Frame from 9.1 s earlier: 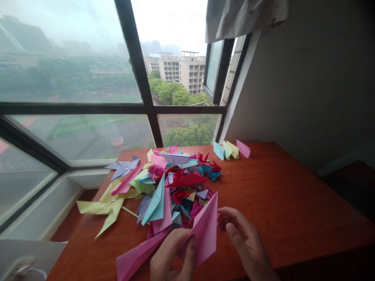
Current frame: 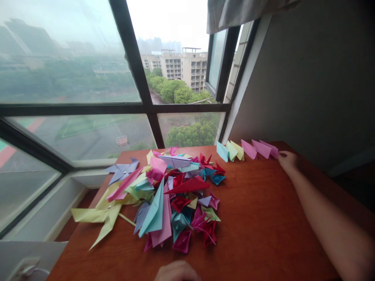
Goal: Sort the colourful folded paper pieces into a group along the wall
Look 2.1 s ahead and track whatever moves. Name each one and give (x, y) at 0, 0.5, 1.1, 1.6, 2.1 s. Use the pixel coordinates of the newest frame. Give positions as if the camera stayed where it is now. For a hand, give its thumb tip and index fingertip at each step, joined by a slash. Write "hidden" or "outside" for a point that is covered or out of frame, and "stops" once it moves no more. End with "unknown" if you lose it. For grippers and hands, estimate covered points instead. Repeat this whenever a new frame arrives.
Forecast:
pink paper plane: (164, 223) (164, 223) (164, 223) (168, 209) (155, 220)

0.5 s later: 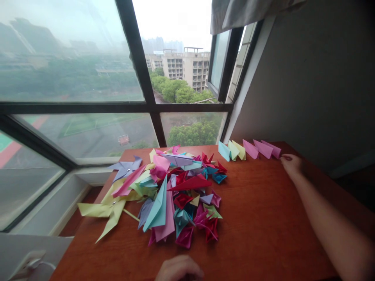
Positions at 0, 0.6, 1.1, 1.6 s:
pink paper plane: (167, 220) (167, 220) (171, 206) (158, 216)

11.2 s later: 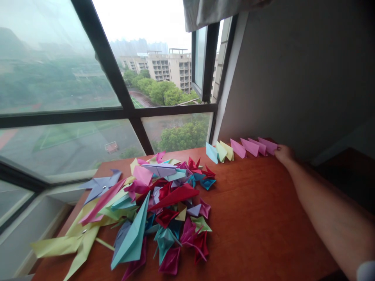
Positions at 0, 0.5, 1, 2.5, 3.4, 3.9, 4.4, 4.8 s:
light blue paper plane: (132, 237) (132, 237) (132, 237) (122, 255) (140, 256) (136, 242) stops
red paper plane: (176, 196) (176, 196) (176, 196) (176, 196) (170, 214) (168, 251) (170, 262) (174, 266)
right hand: (280, 139)/(279, 139) (272, 164)/(272, 159) (234, 216)/(232, 205) (228, 219)/(225, 212) (193, 213)/(186, 218) (196, 247)/(188, 255) (201, 239)/(198, 240) (210, 249)/(203, 256)

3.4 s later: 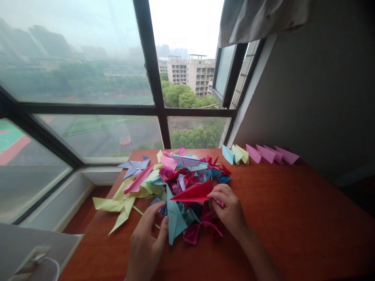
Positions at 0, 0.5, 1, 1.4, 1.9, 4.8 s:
light blue paper plane: (174, 217) (173, 205) (173, 205) (173, 205) (173, 205) hidden
red paper plane: (195, 194) (196, 217) (199, 223) (205, 222) (218, 218) (291, 153)
left hand: (166, 217)/(164, 205) (175, 218)/(175, 215) (178, 220)/(179, 216) (179, 224)/(180, 216) (186, 225)/(191, 222) unknown
right hand: (213, 197)/(207, 199) (216, 220)/(211, 222) (220, 216)/(218, 215) (228, 223)/(224, 225) (242, 228)/(236, 229) (230, 174)/(227, 171)

